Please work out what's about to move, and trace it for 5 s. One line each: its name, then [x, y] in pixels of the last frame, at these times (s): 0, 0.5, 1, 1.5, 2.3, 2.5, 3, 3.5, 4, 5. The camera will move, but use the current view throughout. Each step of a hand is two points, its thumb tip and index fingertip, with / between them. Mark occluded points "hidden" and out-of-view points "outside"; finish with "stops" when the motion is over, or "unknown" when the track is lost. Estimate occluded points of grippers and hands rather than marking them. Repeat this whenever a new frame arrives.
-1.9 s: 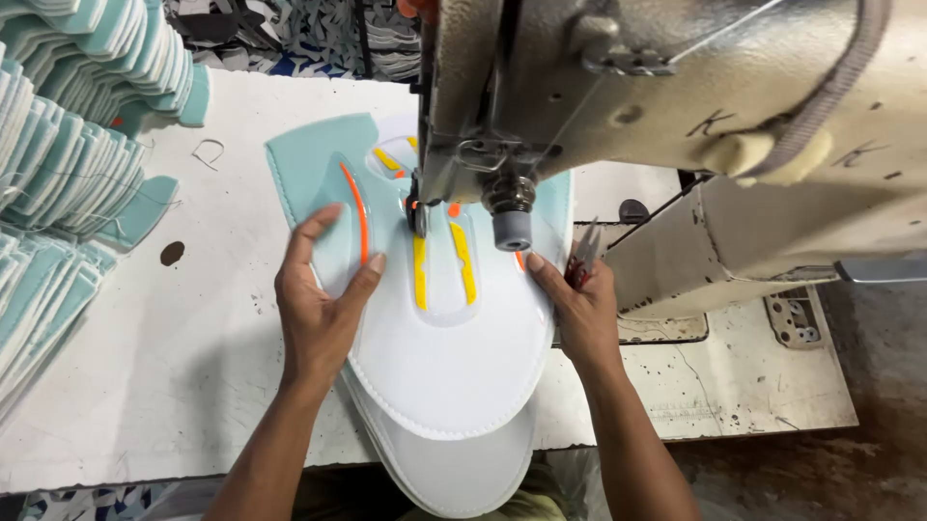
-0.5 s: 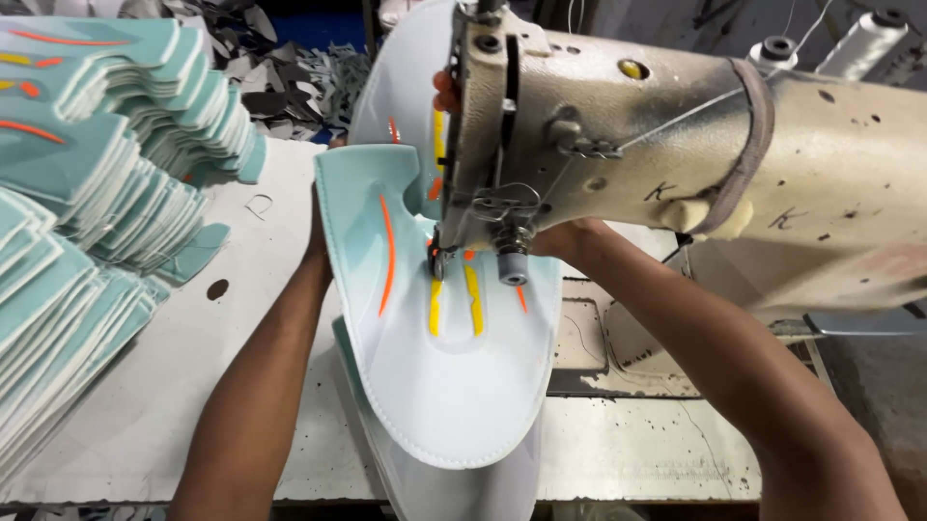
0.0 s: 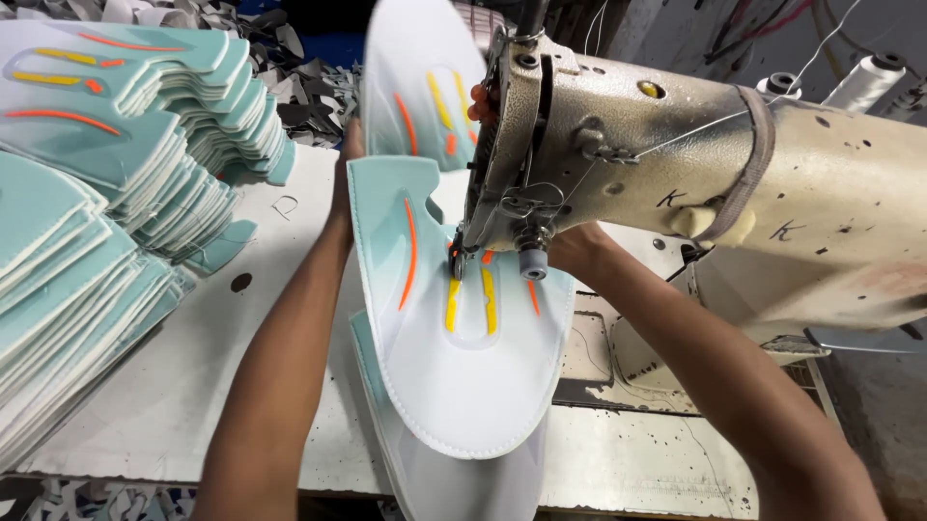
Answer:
red-handled thread snips: hidden [589, 334] [577, 316] [572, 298] [576, 309] [556, 360] [498, 410] [575, 271] [592, 315] [586, 316]
mint and white shoe upper: [469, 307] [461, 325] [459, 325] [457, 299] [466, 282] [468, 288] [477, 294] [489, 301] [474, 323] [459, 300]
left hand: [365, 134]/[397, 146] [409, 370]/[390, 302] [434, 367]/[419, 314] [431, 335]/[415, 284] [427, 307]/[428, 259] [422, 293]/[433, 238] [444, 370]/[400, 315] [434, 335]/[414, 285] [400, 320]/[361, 252] [386, 304]/[363, 247]
right hand: [516, 202]/[535, 181] [567, 346]/[561, 305] [532, 326]/[531, 305] [526, 306]/[526, 285] [533, 313]/[533, 294] [514, 358]/[511, 339] [469, 398]/[470, 363] [553, 262]/[558, 254] [553, 324]/[555, 314] [542, 317]/[541, 302]

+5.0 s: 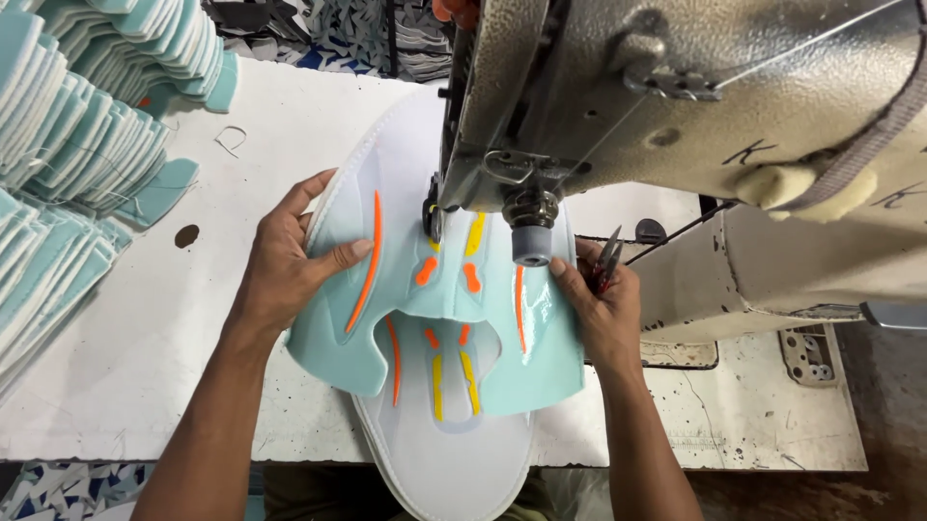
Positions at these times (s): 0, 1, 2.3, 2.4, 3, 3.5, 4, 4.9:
red-handled thread snips: [605, 263] [557, 374] [595, 321] [594, 310] [590, 264] [554, 203] hidden hidden
mint and white shoe upper: [453, 246] [420, 155] [420, 155] [420, 155] [420, 155] [421, 144] [412, 28] [392, 5]
mint and white shoe upper: [455, 385] [454, 393] [443, 316] [442, 305] [450, 270] [447, 232] stops
left hand: [371, 245]/[343, 175] [406, 389]/[350, 343] [391, 272]/[377, 237] [391, 263]/[378, 227] [389, 243]/[370, 211] [324, 160]/[342, 157] [335, 58]/[340, 17] [355, 27]/outside
right hand: [554, 263]/[554, 246] [517, 379]/[558, 346] [543, 309]/[544, 292] [542, 300]/[542, 287] [538, 259]/[536, 251] [548, 217]/[566, 185] [463, 163]/[448, 121] [504, 71]/[477, 88]

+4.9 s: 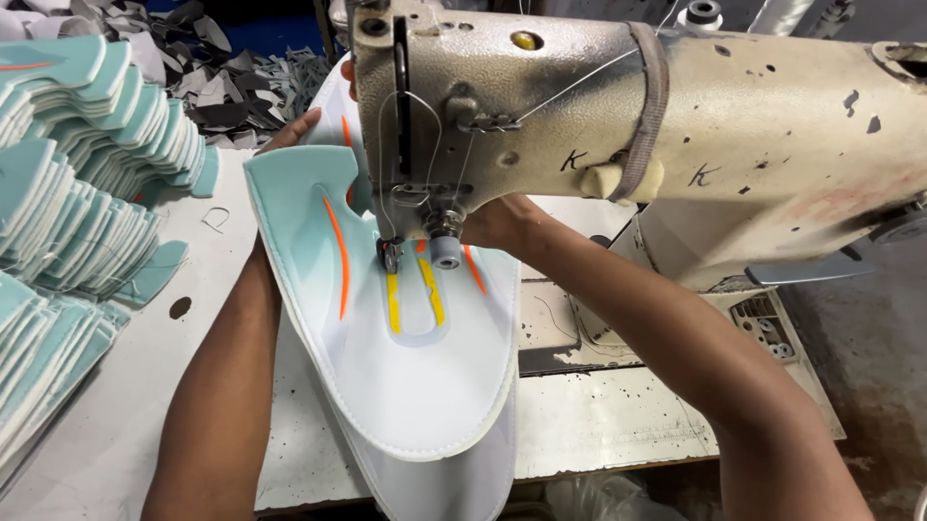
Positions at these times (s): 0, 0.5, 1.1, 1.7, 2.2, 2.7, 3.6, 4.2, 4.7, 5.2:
red-handled thread snips: hidden hidden hidden hidden [539, 331] [530, 328] [528, 297] [492, 405] [513, 376] [534, 348]
mint and white shoe upper: [345, 123] [346, 121] [347, 120] [349, 128] [327, 194] hidden hidden hidden hidden hidden
mint and white shoe upper: [413, 301] [413, 301] [413, 301] [413, 301] [394, 365] [390, 360] [397, 317] [413, 316] [407, 339] [419, 334]
left hand: [315, 143]/[318, 112] [321, 141]/[327, 111] [329, 139]/[319, 99] [281, 156]/[208, 148] [369, 409]/[340, 345] [370, 399]/[345, 344] [371, 341]/[354, 288] [343, 296]/[294, 236] [392, 374]/[356, 332] [376, 354]/[357, 304]
right hand: [446, 164]/[426, 179] [445, 150]/[410, 162] [441, 150]/[404, 170] [490, 230]/[500, 211] [509, 340]/[500, 301] [484, 340]/[483, 308] [488, 310]/[490, 284] [450, 398]/[449, 369] [500, 448]/[481, 437] [502, 241]/[501, 228]

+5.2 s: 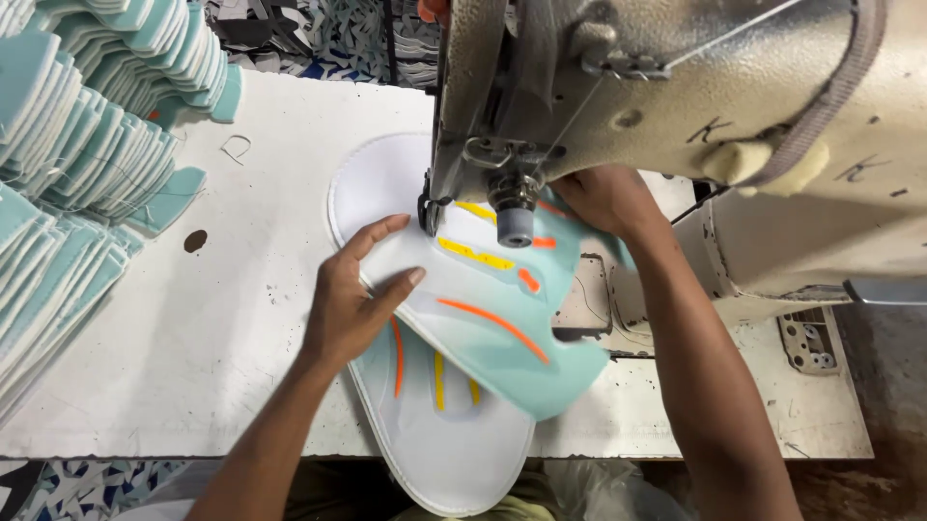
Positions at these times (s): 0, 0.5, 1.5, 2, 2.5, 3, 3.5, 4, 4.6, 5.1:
red-handled thread snips: [579, 289] [605, 264] [596, 255] hidden hidden hidden [590, 351] [585, 322] [589, 282] [566, 233]
mint and white shoe upper: [475, 246] [457, 261] [444, 245] [423, 236] [423, 236] [423, 236] [423, 236] [423, 236] [423, 236] [399, 96]
mint and white shoe upper: [453, 394] [453, 394] [453, 394] [453, 394] [448, 409] [457, 360] [445, 348] [445, 310] [456, 299] [462, 273]
left hand: [417, 270]/[401, 217] [396, 237]/[376, 160] [367, 253]/[341, 200] [339, 374]/[319, 345] [401, 405]/[334, 352] [393, 329]/[380, 286] [388, 296]/[378, 266] [388, 267]/[379, 237] [343, 247]/[309, 215] [305, 123]/[334, 116]
right hand: [558, 174]/[558, 160] [564, 270]/[571, 261] [552, 256]/[553, 245] [556, 366]/[564, 352] [516, 390]/[540, 357] [562, 365]/[573, 343] [535, 346]/[535, 329] [528, 314]/[525, 314] [532, 285]/[533, 291] [562, 245]/[572, 227]

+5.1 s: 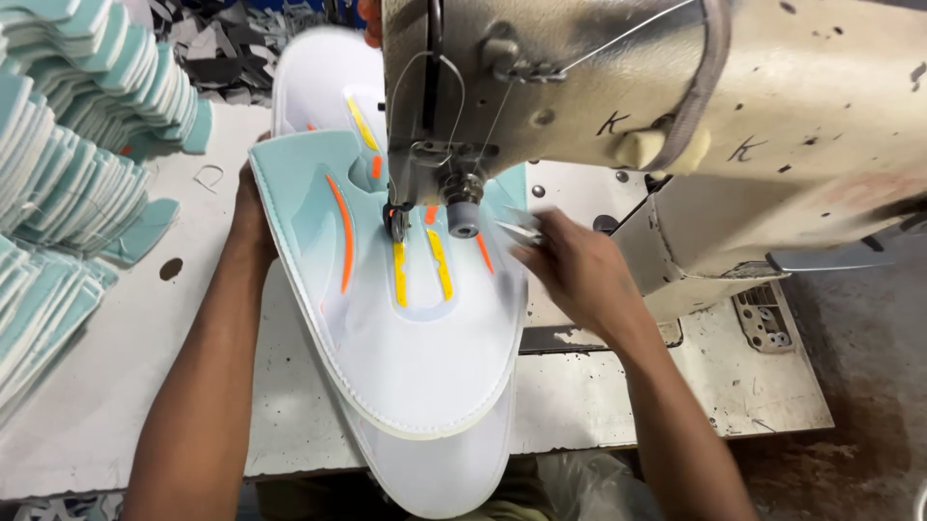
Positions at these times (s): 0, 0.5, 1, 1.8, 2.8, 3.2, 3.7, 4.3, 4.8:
red-handled thread snips: [524, 230] hidden hidden [552, 252] [542, 299] [490, 379] [529, 310] [571, 235] [576, 328]
mint and white shoe upper: [362, 116] [378, 51] [346, 109] hidden hidden hidden hidden hidden hidden
mint and white shoe upper: [420, 275] [420, 275] [420, 275] [437, 270] [443, 268] [453, 276] [453, 285] [462, 297] [431, 314]
left hand: [277, 146]/[304, 139] [332, 96]/[329, 74] [298, 285]/[243, 233] [405, 308]/[375, 257] [390, 270]/[389, 215] [367, 317]/[276, 262] [414, 321]/[383, 274] [392, 296]/[392, 235] [370, 332]/[337, 274]
right hand: [521, 240]/[530, 224] [440, 190]/[422, 155] [557, 265]/[566, 240] [509, 264]/[509, 234] [496, 305]/[497, 277] [458, 360]/[468, 317] [563, 296]/[554, 283] [537, 247]/[556, 235] [536, 328]/[539, 315]

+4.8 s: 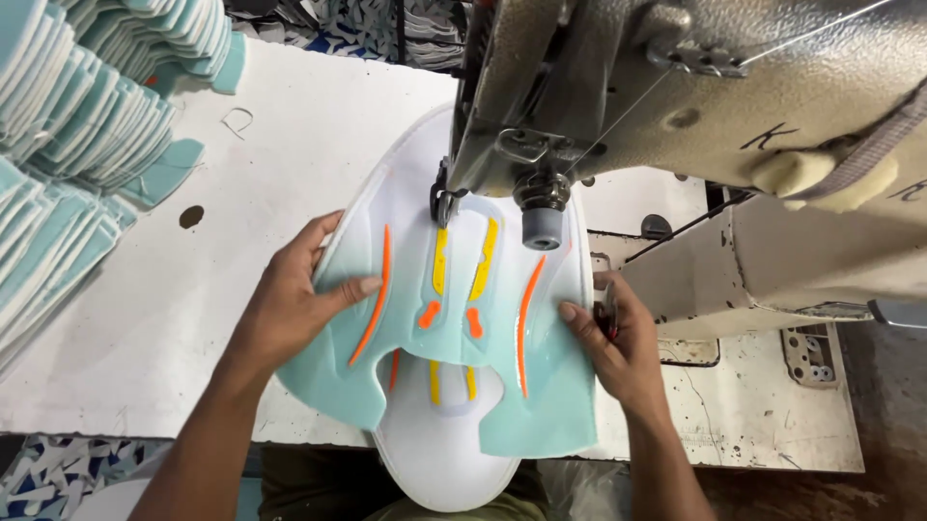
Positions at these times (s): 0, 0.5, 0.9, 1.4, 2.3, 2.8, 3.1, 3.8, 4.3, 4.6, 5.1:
red-handled thread snips: [608, 311] [600, 284] [603, 236] [552, 388] [594, 344] [591, 350] [588, 325] [586, 301] hidden hidden hidden
mint and white shoe upper: [461, 268] [456, 249] [462, 229] [422, 222] [422, 222] [422, 222] [422, 222] [422, 222] [410, 89] outside outside
mint and white shoe upper: [452, 391] [452, 391] [452, 391] [451, 379] [450, 334] [451, 327] [451, 301] [454, 283] [445, 245] stops
left hand: [382, 285]/[354, 219] [379, 241]/[358, 178] [381, 218]/[356, 157] [389, 391]/[339, 340] [375, 316]/[366, 287] [389, 286]/[382, 255] [390, 262]/[383, 231] [378, 245]/[351, 208] [323, 110]/[342, 95] [330, 43]/[343, 14] [373, 52]/[357, 4]
right hand: [563, 306]/[568, 291] [558, 277]/[559, 261] [562, 234]/[561, 228] [524, 388]/[548, 359] [547, 364]/[559, 348] [538, 346]/[531, 334] [539, 317]/[533, 310] [562, 299]/[560, 286] [536, 200]/[550, 183] [496, 162]/[495, 154] [479, 160]/[489, 153]

